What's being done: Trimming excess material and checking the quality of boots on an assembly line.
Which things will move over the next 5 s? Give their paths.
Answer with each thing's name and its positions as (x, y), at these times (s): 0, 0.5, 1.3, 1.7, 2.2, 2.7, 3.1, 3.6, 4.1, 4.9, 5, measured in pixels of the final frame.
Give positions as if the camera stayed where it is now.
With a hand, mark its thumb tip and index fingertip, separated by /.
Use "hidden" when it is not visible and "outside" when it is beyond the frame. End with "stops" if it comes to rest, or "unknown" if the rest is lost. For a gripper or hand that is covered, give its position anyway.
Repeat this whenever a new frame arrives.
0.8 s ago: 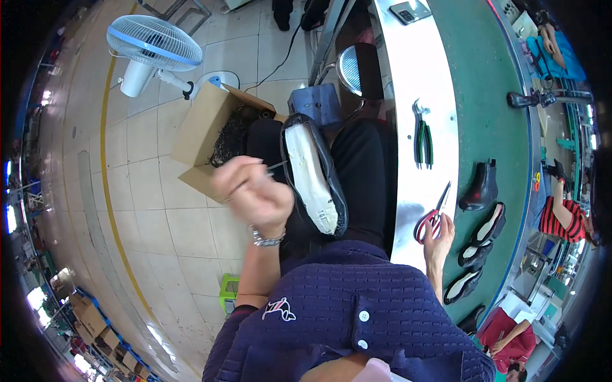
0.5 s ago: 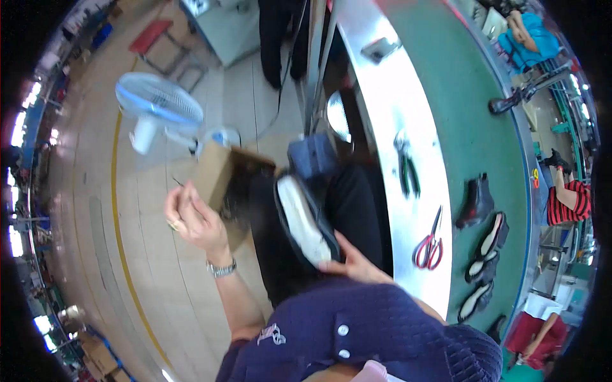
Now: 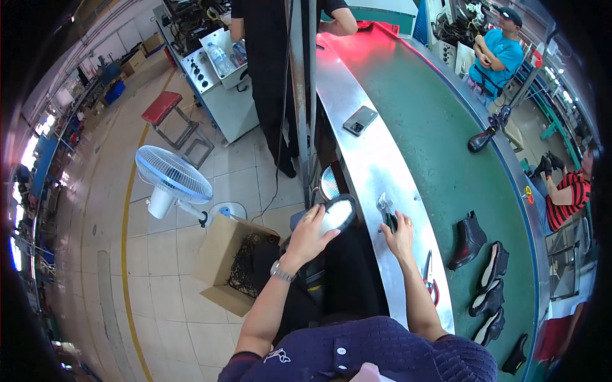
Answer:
black boot with white insole: (328, 222) (323, 225) (315, 239) (321, 242) (320, 246) (322, 247) (324, 245) (318, 248) (315, 245) stops
green-handled lasting pliers: (388, 214) (394, 232) (361, 236) (371, 238) (348, 233) (354, 216) (343, 239) (330, 228) (324, 243) (314, 234) (311, 244)
left hand: (331, 229)/(316, 205) (321, 211)/(314, 208) (341, 236)/(329, 211) (352, 247)/(344, 224) (337, 255)/(330, 232) (334, 257)/(328, 235) (335, 256)/(328, 235) (336, 256)/(327, 236) (319, 256)/(311, 236) (310, 263)/(296, 239) (310, 264)/(297, 240)
right hand: (383, 226)/(395, 213) (393, 227)/(392, 222) (365, 237)/(356, 218) (376, 245)/(366, 222) (358, 238)/(350, 210) (352, 236)/(351, 210) (350, 243)/(344, 216) (345, 246)/(338, 214) (340, 249)/(327, 220) (326, 253)/(317, 220) (324, 255)/(314, 225)

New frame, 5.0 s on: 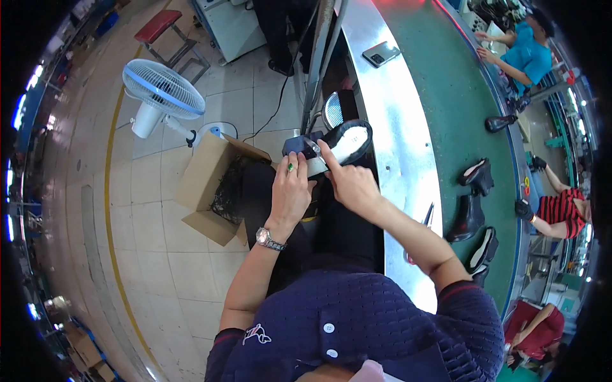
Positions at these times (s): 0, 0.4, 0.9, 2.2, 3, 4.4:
black boot with white insole: (328, 155) (324, 155) (326, 174) (304, 205) stops
green-handled lasting pliers: (321, 157) (314, 158) (350, 136) (308, 210) (285, 186) (289, 215)
left hand: (310, 184)/(299, 154) (309, 182)/(294, 153) (308, 197)/(279, 150) (289, 193)/(291, 178) (297, 204)/(292, 182) (286, 224)/(287, 205)
right hand: (329, 174)/(324, 138) (323, 175)/(316, 137) (355, 158)/(351, 133) (333, 220)/(301, 197) (306, 196)/(274, 170) (319, 224)/(283, 203)

